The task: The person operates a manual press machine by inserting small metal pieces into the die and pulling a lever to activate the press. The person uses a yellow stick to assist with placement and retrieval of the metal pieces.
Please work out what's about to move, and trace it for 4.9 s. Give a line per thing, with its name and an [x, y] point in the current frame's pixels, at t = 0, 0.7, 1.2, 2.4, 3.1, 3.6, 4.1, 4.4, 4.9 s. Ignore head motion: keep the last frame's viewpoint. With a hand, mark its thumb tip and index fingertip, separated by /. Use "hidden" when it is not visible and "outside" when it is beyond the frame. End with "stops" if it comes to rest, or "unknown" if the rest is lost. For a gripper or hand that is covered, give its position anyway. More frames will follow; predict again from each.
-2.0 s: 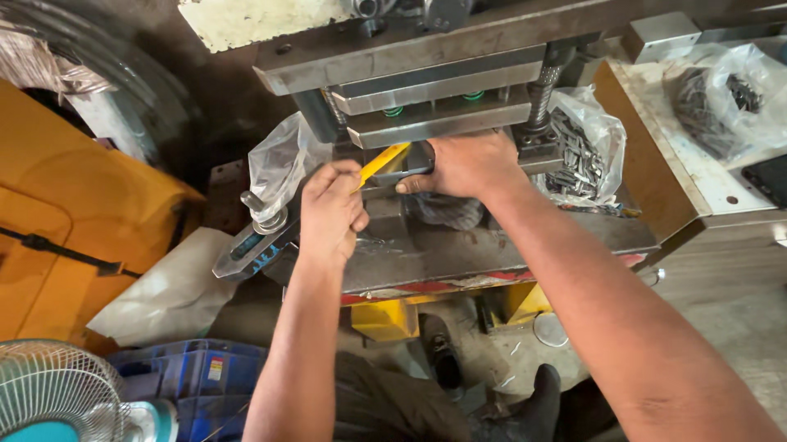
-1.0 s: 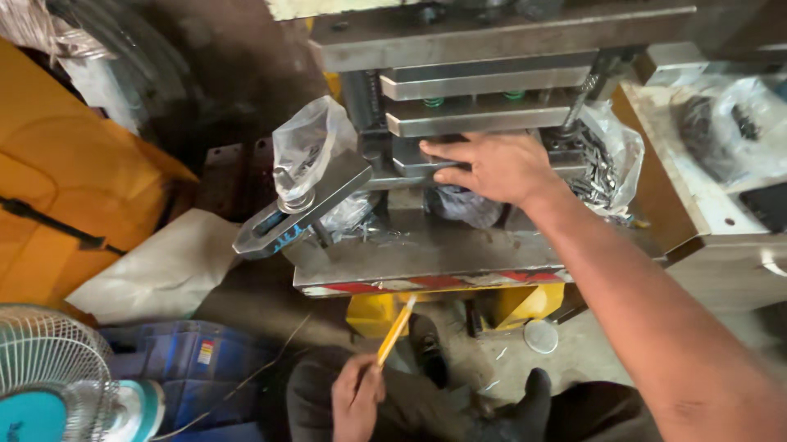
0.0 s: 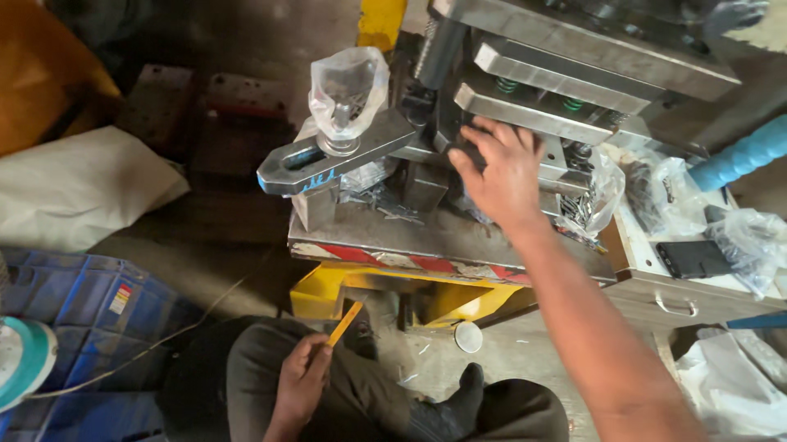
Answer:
right hand: [452, 155]/[466, 130] [464, 165]/[486, 104] [468, 162]/[485, 120] [502, 169]/[509, 146] [461, 151]/[485, 104] [451, 135]/[482, 101] [474, 154]/[491, 108] [469, 167]/[487, 105] [474, 165]/[497, 106]

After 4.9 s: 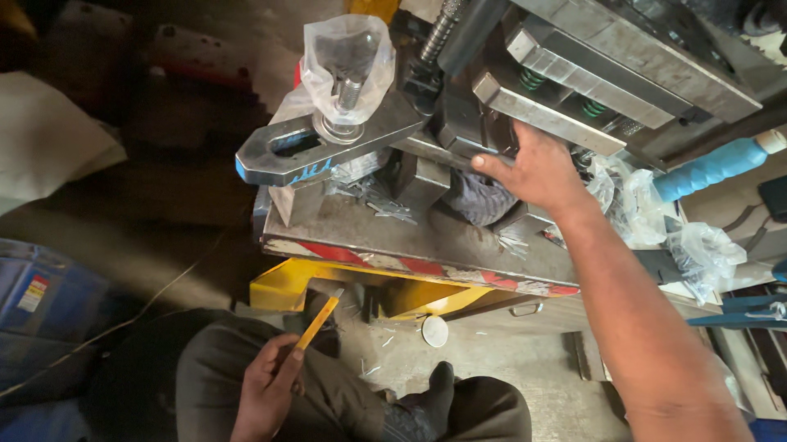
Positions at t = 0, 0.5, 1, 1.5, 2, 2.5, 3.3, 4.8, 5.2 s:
yellow stick: [316, 323] [316, 323] [315, 327] [329, 334] [331, 344] [334, 354] [369, 376] [301, 372] [336, 331]
left hand: [304, 344]/[307, 330] [305, 345]/[306, 331] [303, 341]/[303, 324] [318, 349]/[320, 332] [314, 365]/[318, 352] [316, 379]/[316, 363] [350, 393]/[358, 368] [295, 378]/[296, 358] [315, 356]/[316, 340]
right hand: [474, 163]/[504, 101] [470, 169]/[500, 101] [449, 226]/[476, 179] [395, 403]/[401, 405] [392, 411]/[398, 411] [390, 403]/[398, 405] [391, 435]/[394, 425] [342, 435]/[339, 413] [355, 422]/[348, 404]

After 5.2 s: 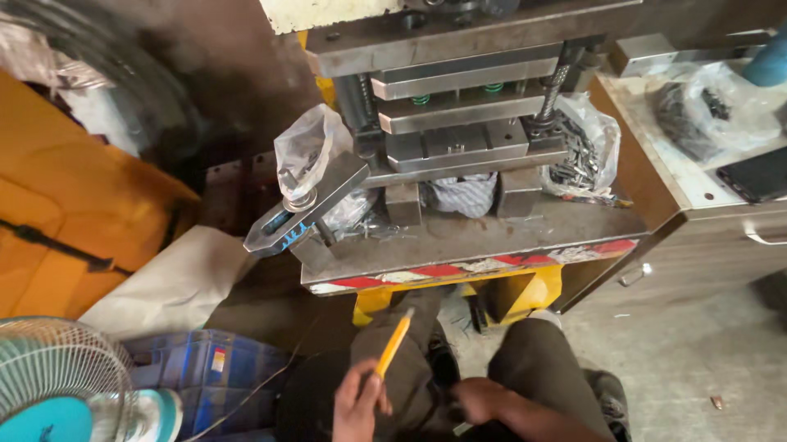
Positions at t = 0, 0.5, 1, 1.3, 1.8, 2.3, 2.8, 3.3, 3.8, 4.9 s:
yellow stick: [393, 344] [384, 157] [389, 158] [385, 172] [402, 152] [404, 157] [404, 158] [401, 328] [400, 350] [402, 348]
left hand: [380, 368]/[381, 354] [366, 176]/[370, 167] [370, 172]/[372, 165] [365, 193]/[369, 186] [383, 163]/[389, 159] [382, 172]/[383, 166] [385, 173]/[385, 169] [378, 343]/[380, 339] [389, 350]/[394, 349] [389, 354]/[393, 348]
right hand: [436, 421]/[432, 406] [455, 400]/[453, 382] [456, 391]/[456, 376] [451, 390]/[452, 374] [451, 387]/[449, 371] [451, 387]/[448, 372] [449, 386]/[449, 368] [466, 262]/[461, 239] [408, 171]/[403, 145] [437, 189]/[438, 158]

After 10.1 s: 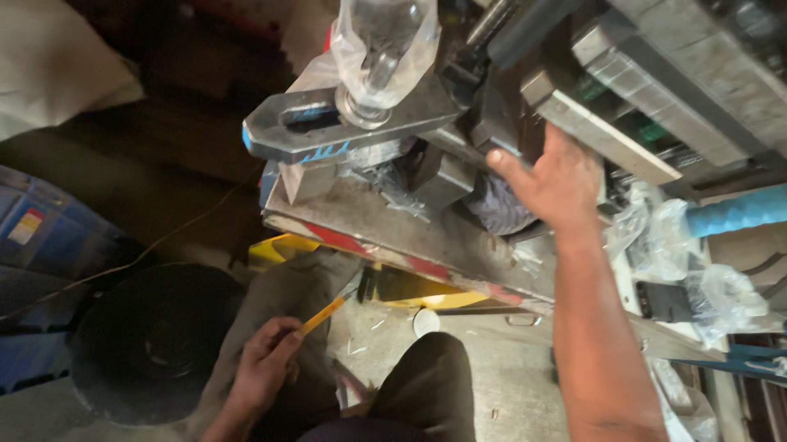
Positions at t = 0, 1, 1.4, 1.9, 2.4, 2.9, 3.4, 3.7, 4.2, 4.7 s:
small thin metal pin: hidden hidden hidden [450, 245] [550, 136] hidden hidden hidden hidden hidden
right hand: [489, 156]/[549, 100] [436, 262]/[456, 233] [426, 258]/[461, 224] [451, 266]/[457, 258] [523, 187]/[551, 151] [508, 138]/[541, 105] [510, 152]/[540, 103] [498, 174]/[545, 105] [505, 169]/[562, 114] [505, 169]/[558, 113]

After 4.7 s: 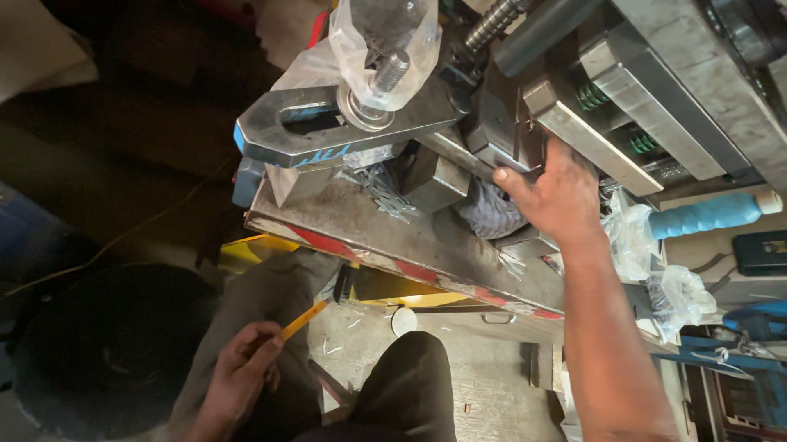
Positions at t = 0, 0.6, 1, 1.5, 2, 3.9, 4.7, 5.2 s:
yellow stick: [301, 320] [299, 320] [299, 322] [487, 199] [530, 158] [305, 338] [367, 358] [388, 346]
left hand: [284, 335]/[289, 327] [283, 332]/[287, 324] [278, 334]/[282, 324] [436, 229]/[442, 227] [513, 162]/[517, 160] [290, 335]/[293, 329] [340, 366]/[344, 355] [369, 343]/[372, 343]
right hand: [494, 173]/[547, 120] [501, 165]/[544, 117] [495, 196]/[547, 142] [475, 270]/[481, 259] [475, 275]/[482, 260] unknown

